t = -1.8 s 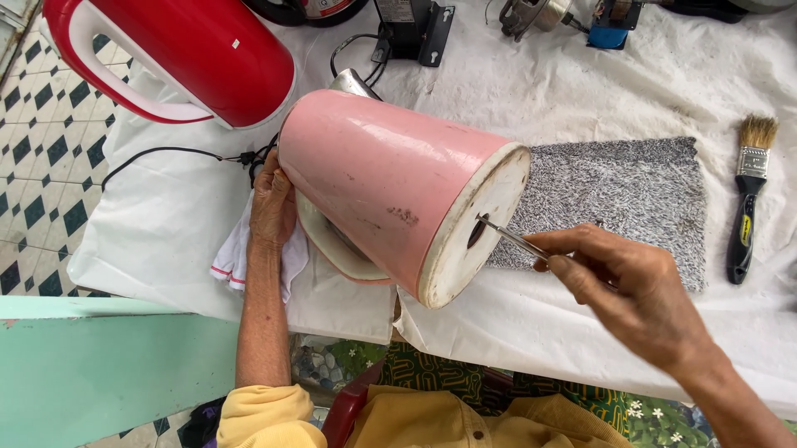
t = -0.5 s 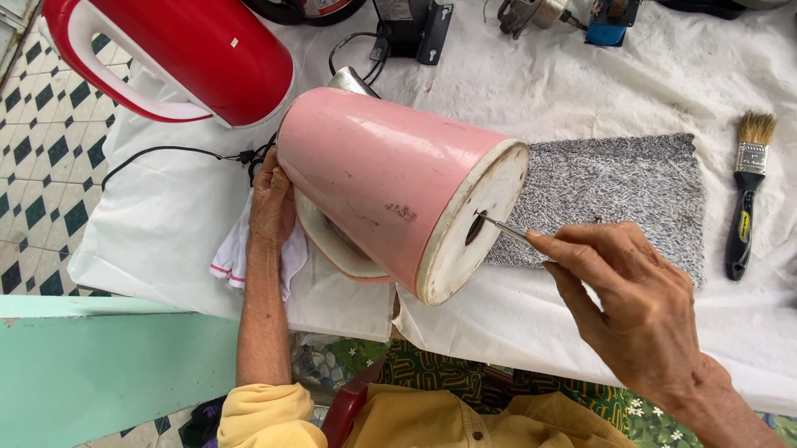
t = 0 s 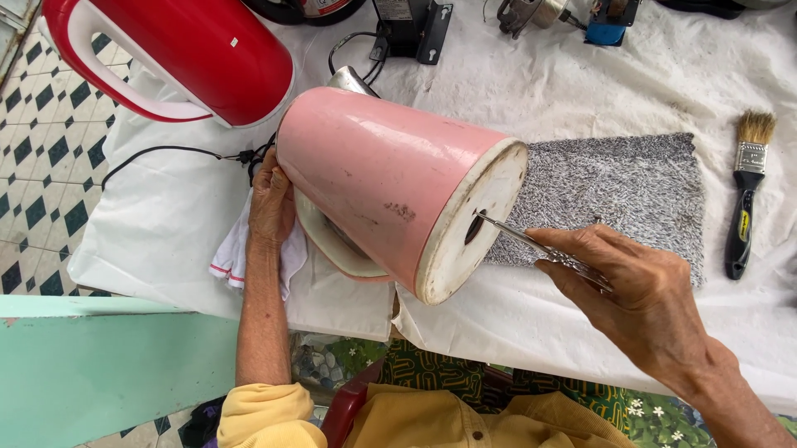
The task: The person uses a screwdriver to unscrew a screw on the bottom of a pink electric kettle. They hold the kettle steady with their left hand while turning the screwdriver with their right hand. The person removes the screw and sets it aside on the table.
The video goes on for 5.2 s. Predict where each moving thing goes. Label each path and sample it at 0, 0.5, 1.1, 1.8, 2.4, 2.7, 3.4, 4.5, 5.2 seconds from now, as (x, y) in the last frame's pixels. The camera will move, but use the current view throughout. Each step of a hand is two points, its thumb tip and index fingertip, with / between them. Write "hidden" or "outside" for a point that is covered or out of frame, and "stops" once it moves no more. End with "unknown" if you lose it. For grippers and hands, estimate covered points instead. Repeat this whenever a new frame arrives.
right hand: (544, 266)/(532, 236) (545, 262)/(529, 238) (544, 255)/(535, 239) (546, 232)/(546, 238) (535, 257)/(539, 239) (533, 254)/(537, 240) (534, 255)/(535, 239) (550, 255)/(535, 233) (548, 260)/(539, 244)

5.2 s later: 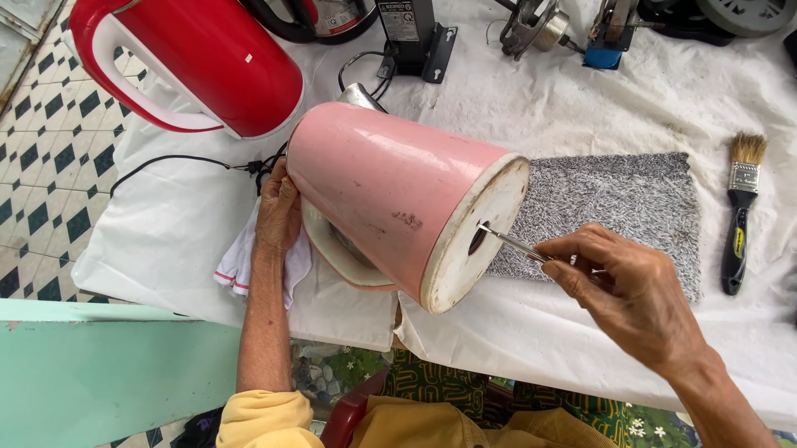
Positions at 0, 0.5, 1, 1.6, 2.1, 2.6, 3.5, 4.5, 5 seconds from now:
pink electric kettle: (400, 202) (399, 202) (409, 199) (416, 197) (414, 196) (414, 196) (414, 196) (408, 197) (400, 201)
slim silver screwdriver: (536, 254) (550, 258) (547, 241) (557, 243) (558, 242) (559, 241) (557, 241) (564, 284) (548, 272)
left hand: (287, 179)/(292, 159) (288, 178)/(292, 161) (289, 181)/(296, 165) (287, 179)/(307, 163) (288, 180)/(308, 166) (288, 178)/(306, 166) (289, 178)/(308, 166) (289, 179)/(303, 169) (287, 178)/(297, 168)
right hand: (546, 271)/(537, 255) (545, 274)/(542, 251) (555, 265)/(554, 244) (563, 264)/(565, 241) (564, 261)/(566, 238) (564, 259)/(566, 239) (563, 259)/(564, 238) (560, 296)/(560, 271) (552, 283)/(548, 267)

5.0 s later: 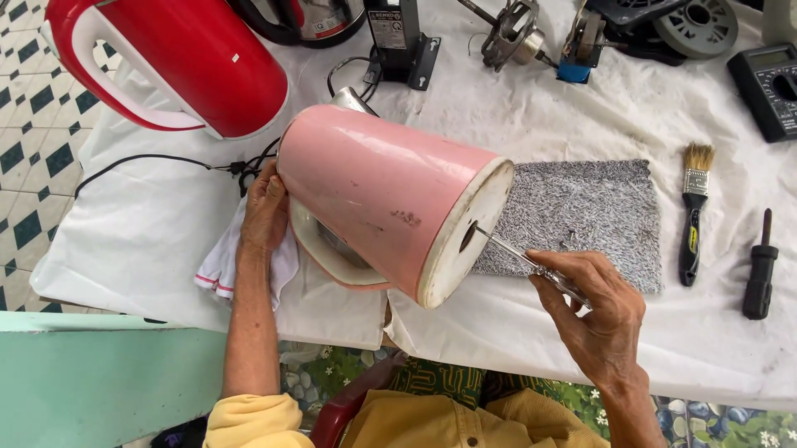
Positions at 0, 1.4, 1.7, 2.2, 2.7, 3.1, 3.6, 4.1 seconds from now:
right hand: (536, 276)/(533, 260) (528, 274)/(525, 255) (528, 273)/(526, 255) (525, 273)/(523, 255) (530, 271)/(524, 253) (532, 275)/(525, 254) (536, 265)/(525, 251) (535, 262)/(515, 256)

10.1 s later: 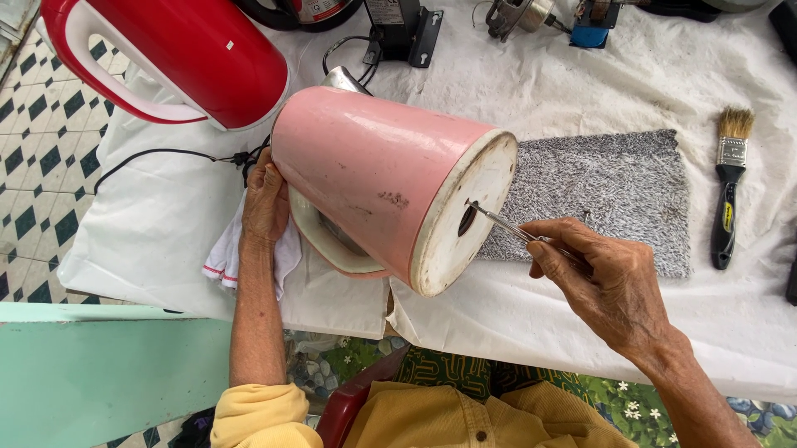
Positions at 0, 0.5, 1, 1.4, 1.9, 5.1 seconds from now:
left hand: (271, 165)/(279, 150) (271, 163)/(284, 151) (271, 165)/(281, 151) (271, 166)/(284, 152) (271, 165)/(284, 153) (280, 158)/(299, 148)
right hand: (536, 251)/(523, 230) (537, 246)/(524, 230) (536, 245)/(525, 228) (538, 242)/(526, 220) (541, 243)/(522, 228) (538, 355)/(534, 364)

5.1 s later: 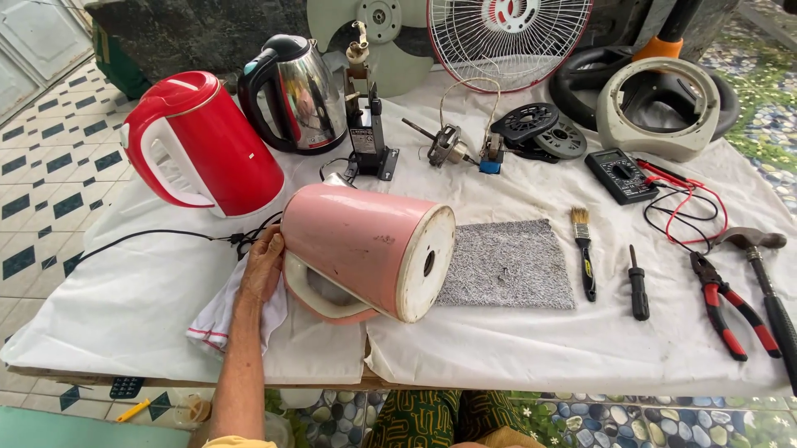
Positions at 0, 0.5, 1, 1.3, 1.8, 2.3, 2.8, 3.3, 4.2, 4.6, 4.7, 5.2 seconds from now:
slim silver screwdriver: hidden hidden (468, 411) (486, 295) (493, 280) (493, 285) (475, 275) stops

